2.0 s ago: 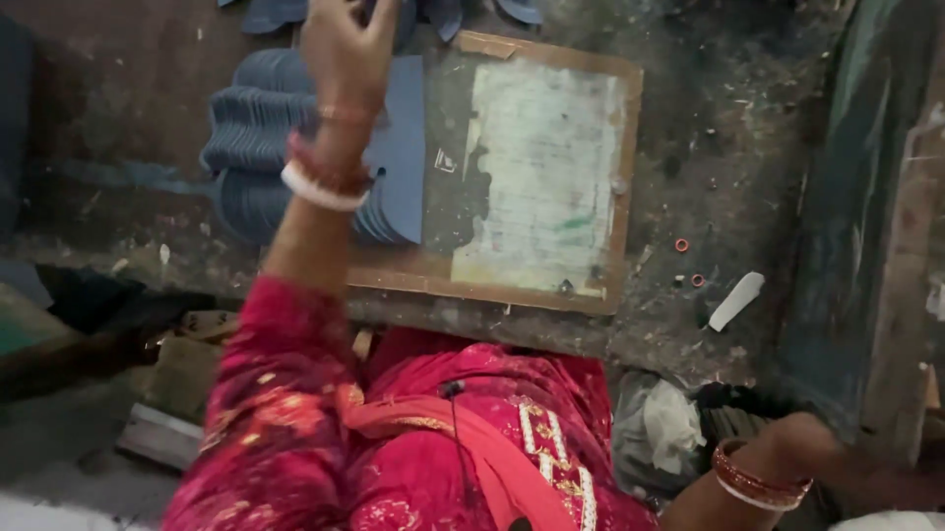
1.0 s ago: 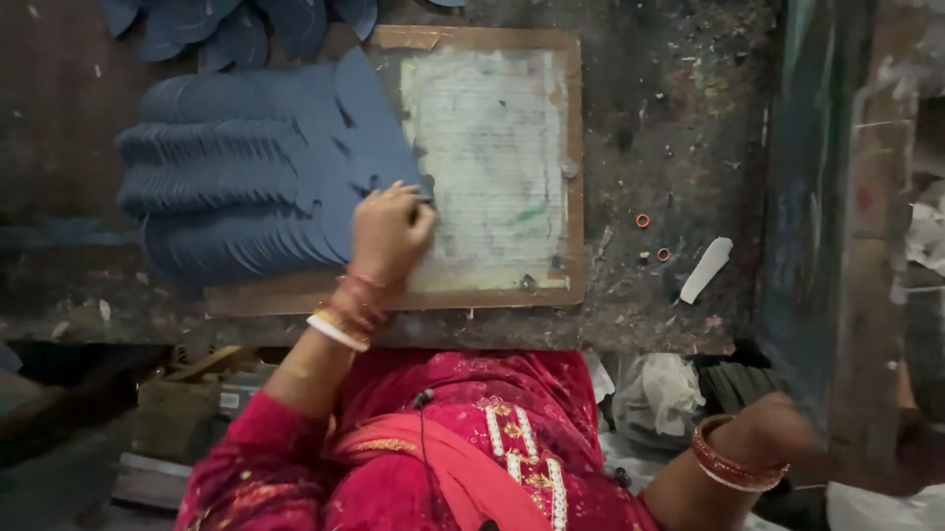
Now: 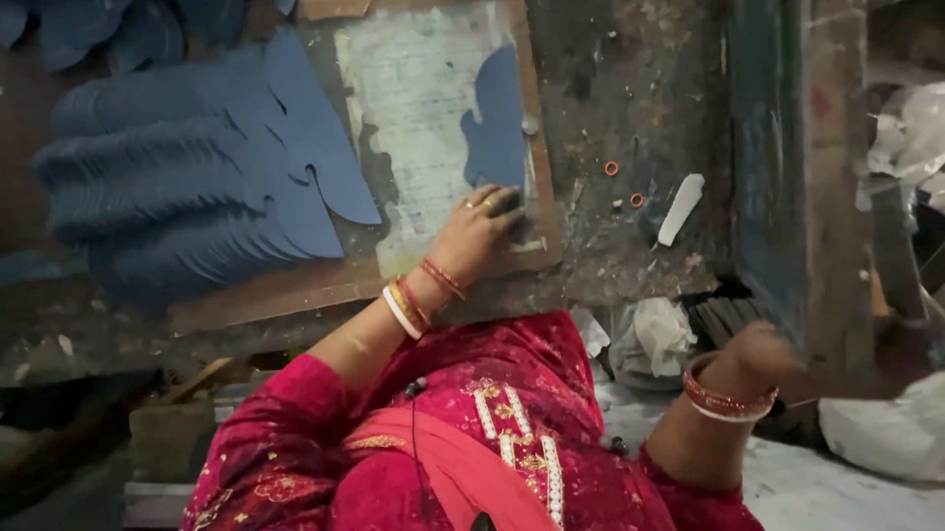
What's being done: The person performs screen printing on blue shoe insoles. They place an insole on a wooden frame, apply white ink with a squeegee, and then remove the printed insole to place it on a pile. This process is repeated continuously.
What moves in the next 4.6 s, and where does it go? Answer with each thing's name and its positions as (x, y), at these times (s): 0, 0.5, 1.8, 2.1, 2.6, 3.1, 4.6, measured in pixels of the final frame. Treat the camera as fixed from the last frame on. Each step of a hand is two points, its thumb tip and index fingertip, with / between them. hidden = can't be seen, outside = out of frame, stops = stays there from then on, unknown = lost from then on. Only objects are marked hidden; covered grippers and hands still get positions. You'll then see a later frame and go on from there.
wooden screen printing frame: (809, 155) (628, 124) (604, 125) (655, 124) (766, 129) (798, 143) (608, 127)
small flat squeegee: hidden (589, 235) (570, 254) (679, 252) (844, 254) (873, 248) (520, 87)
blue insole piece: (498, 130) hidden hidden (499, 153) (467, 68) hidden hidden
blue insole piece: (323, 133) (323, 133) (323, 133) (323, 133) (323, 133) (401, 136) hidden
left hand: (512, 242)/(524, 214) (485, 293)/(471, 291) (484, 311)/(445, 302) (519, 308)/(531, 264) (428, 63)/(432, 36) (445, 230)/(437, 196) (471, 314)/(441, 306)
right hand: (867, 316)/(907, 305) (620, 265)/(619, 243) (583, 288)/(566, 263) (666, 299)/(700, 275) (842, 319)/(856, 292) (839, 321)/(881, 329) (519, 101)/(523, 89)

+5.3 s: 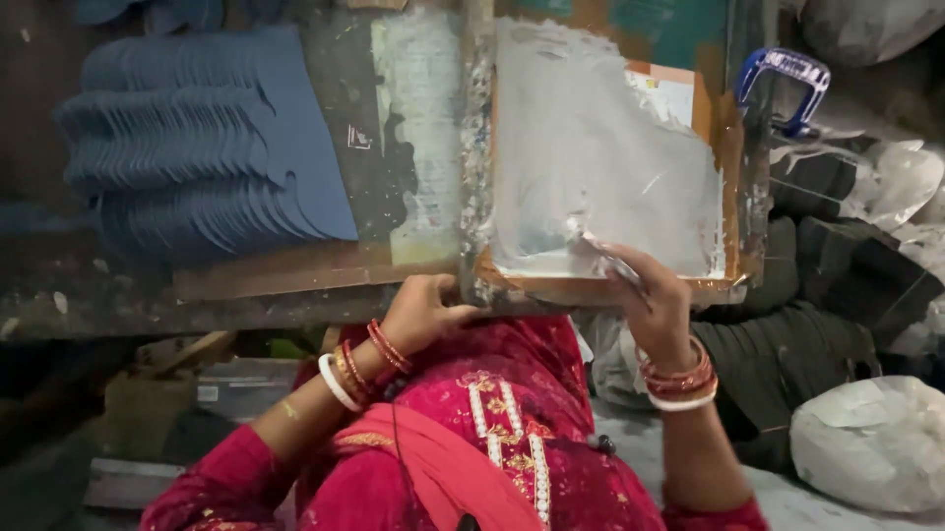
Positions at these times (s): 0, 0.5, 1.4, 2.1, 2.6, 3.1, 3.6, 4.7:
wooden screen printing frame: (613, 118) (766, 137) (783, 140) (770, 159) (611, 128) (609, 116) (613, 129) (799, 102)
small flat squeegee: (600, 249) (833, 262) hidden (838, 247) (632, 231) (533, 63) (521, 234) hidden
blue insole piece: (312, 140) (312, 140) (477, 131) (497, 140) hidden hidden hidden (479, 65)
left hand: (485, 312)/(463, 308) (472, 158)/(466, 129) (475, 234)/(492, 203) (508, 256)/(521, 230) (480, 303)/(444, 288) (478, 299)/(437, 293) (484, 306)/(445, 299) (448, 45)/(451, 27)
right hand: (607, 273)/(605, 247) (817, 313)/(840, 306) (801, 361)/(866, 340) (811, 329)/(856, 323) (628, 238)/(630, 224) (525, 82)/(542, 73) (542, 256)/(516, 232) (805, 374)/(854, 340)

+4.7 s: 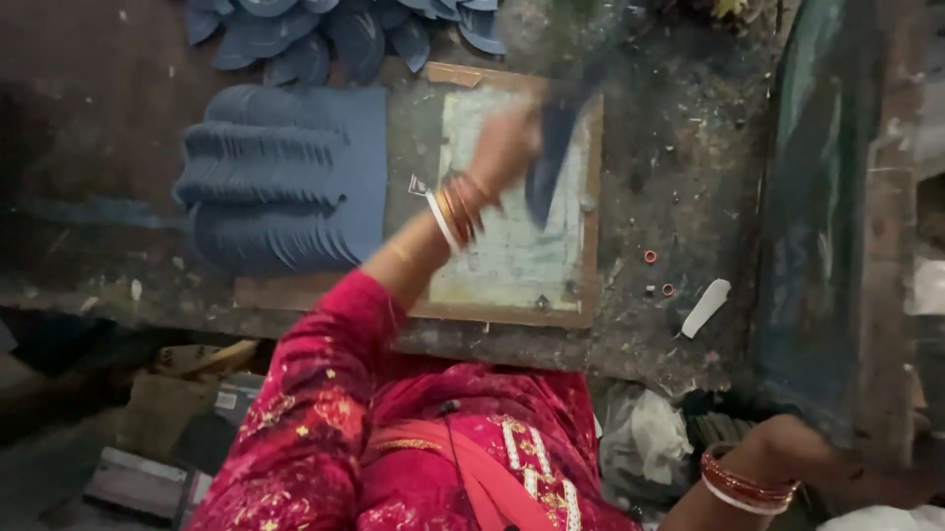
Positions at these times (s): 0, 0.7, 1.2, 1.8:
wooden screen printing frame: (845, 221) (829, 247) (855, 275) (840, 263)
blue insole piece: (365, 177) (466, 222) (448, 136) (559, 184)
blue insole piece: hidden hidden (444, 149) (429, 138)
left hand: (533, 129)/(538, 115) (482, 317)/(497, 290) (466, 214)/(466, 209) (537, 286)/(565, 263)
right hand: (843, 483)/(896, 458) (818, 450)/(835, 423) (873, 465)/(921, 399) (854, 409)/(916, 436)

